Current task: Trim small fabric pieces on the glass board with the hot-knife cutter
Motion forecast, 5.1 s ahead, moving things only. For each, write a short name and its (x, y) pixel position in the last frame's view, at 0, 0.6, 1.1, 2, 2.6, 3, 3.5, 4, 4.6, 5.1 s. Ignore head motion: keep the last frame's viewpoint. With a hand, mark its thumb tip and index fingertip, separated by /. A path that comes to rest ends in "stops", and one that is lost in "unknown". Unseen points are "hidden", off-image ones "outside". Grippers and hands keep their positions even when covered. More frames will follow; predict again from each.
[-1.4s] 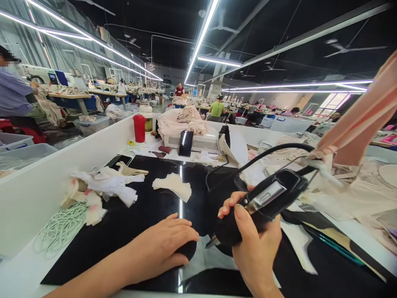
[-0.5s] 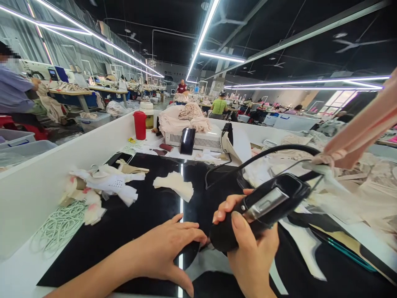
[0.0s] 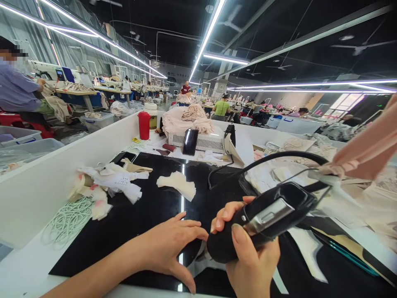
black hot-knife cutter: (264, 219) (271, 216) (278, 210) (261, 204) (266, 215) (280, 229) (282, 227) (301, 215) (278, 225) (275, 222)
translucent white fabric piece: (205, 262) (210, 257) (195, 237) (198, 244) (200, 248) (199, 247) (201, 246) (210, 250) (208, 247) (208, 247)
left hand: outside/(213, 240) (197, 290)/(207, 258) (175, 215)/(183, 223) (202, 285)/(206, 237) (200, 282)/(206, 236) (201, 282)/(207, 236) (198, 280)/(206, 235) (198, 280)/(208, 278) (197, 285)/(213, 278) (196, 275)/(212, 275)
right hand: (233, 219)/(243, 202) (239, 212)/(252, 199) (247, 204)/(261, 196) (234, 201)/(250, 191) (236, 213)/(251, 201) (248, 227)/(260, 209) (249, 226)/(260, 210) (266, 209)/(282, 202) (246, 222)/(259, 207) (246, 218)/(258, 205)

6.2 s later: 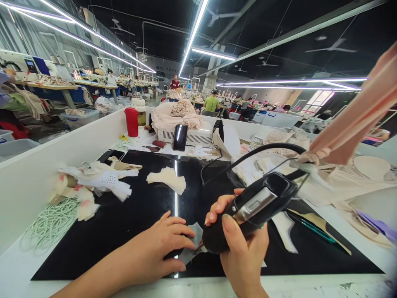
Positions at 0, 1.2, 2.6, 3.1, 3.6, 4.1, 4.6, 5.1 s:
black hot-knife cutter: (250, 209) (258, 213) (282, 212) (288, 212) (288, 207) (277, 172) stops
translucent white fabric piece: (194, 238) (195, 241) (202, 242) (202, 241) (194, 246) (193, 245) (179, 213) (168, 178)
left hand: (181, 272)/(200, 256) (187, 282)/(194, 258) (191, 280)/(207, 263) (193, 279)/(210, 264) (185, 233)/(192, 224) (186, 236)/(188, 239) (175, 209)/(176, 203) (169, 168)/(167, 166)
right hand: (225, 210)/(236, 195) (228, 212)/(240, 197) (249, 207)/(263, 198) (256, 206)/(270, 199) (255, 202)/(267, 196) (232, 221)/(230, 211) (190, 210)/(190, 217) (175, 174)/(172, 177)

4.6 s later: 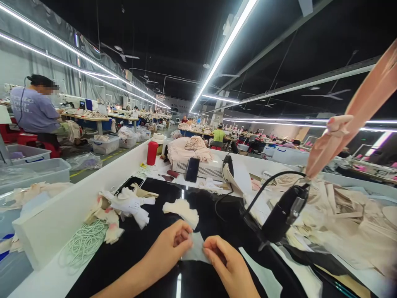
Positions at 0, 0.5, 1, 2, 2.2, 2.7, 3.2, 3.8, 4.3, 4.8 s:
translucent white fabric piece: (195, 248) (183, 208) (185, 211) (181, 207) stops
translucent white fabric piece: (265, 276) (265, 276) (265, 276) (308, 290) (307, 290) (301, 288) (301, 288) (298, 288) (300, 290) (292, 287)
left hand: (191, 242)/(191, 236) (184, 199)/(182, 196) (179, 205)/(181, 203) outside outside outside outside outside outside outside
right hand: (206, 246)/(205, 254) (189, 205)/(187, 208) (194, 262)/(192, 264) outside outside outside outside outside outside outside

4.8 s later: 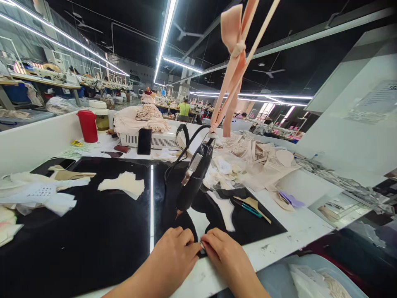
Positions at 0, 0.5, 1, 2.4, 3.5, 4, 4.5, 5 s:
translucent white fabric piece: (199, 222) (201, 225) (202, 221) (164, 274) (125, 269) (132, 243) (135, 239) (135, 239)
left hand: (196, 255)/(197, 252) (196, 256)/(202, 251) (198, 256)/(202, 250) (163, 257)/(161, 256) (132, 242)/(126, 246) (129, 222)/(132, 223) unknown
right hand: (206, 241)/(199, 246) (210, 226)/(208, 231) (211, 190)/(210, 194) (178, 255)/(175, 250) (158, 264)/(156, 271) (179, 241)/(175, 239) (218, 203)/(219, 201) (214, 192)/(217, 192)

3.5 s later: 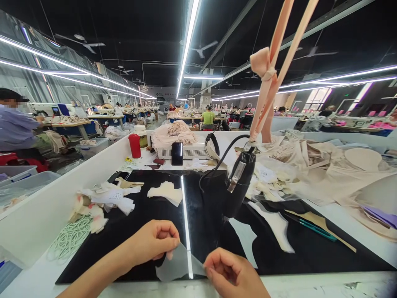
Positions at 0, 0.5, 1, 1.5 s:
translucent white fabric piece: (181, 263) (181, 243) (183, 241) (183, 241)
translucent white fabric piece: (277, 224) (277, 224) (267, 216) (267, 218)
left hand: (181, 242)/(175, 246) (175, 226)/(177, 227) unknown
right hand: (206, 270)/(205, 276) (223, 252)/(219, 249) (265, 216)/(265, 214) (256, 203)/(261, 203)

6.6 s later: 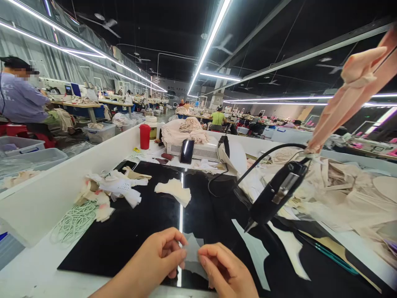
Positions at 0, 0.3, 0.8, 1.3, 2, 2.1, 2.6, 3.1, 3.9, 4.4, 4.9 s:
black hot-knife cutter: (279, 192) (279, 192) (279, 192) (279, 192) (279, 192) (279, 192) (279, 192) (266, 192) (229, 191) stops
translucent white fabric piece: (194, 240) (194, 240) (189, 248) (188, 248) (192, 244) (192, 243) (198, 253) stops
translucent white fabric piece: (192, 252) (190, 247) (189, 251) (188, 251) (192, 248) (192, 248) (198, 253) stops
left hand: (190, 253)/(186, 251) (178, 247)/(176, 252) (177, 253)/(177, 259) (176, 254)/(177, 259) (193, 253)/(195, 249) (194, 253)/(196, 247) (200, 264)/(194, 251) (200, 268)/(193, 253) (200, 272)/(192, 253) (200, 267)/(191, 252) (201, 265)/(191, 250)

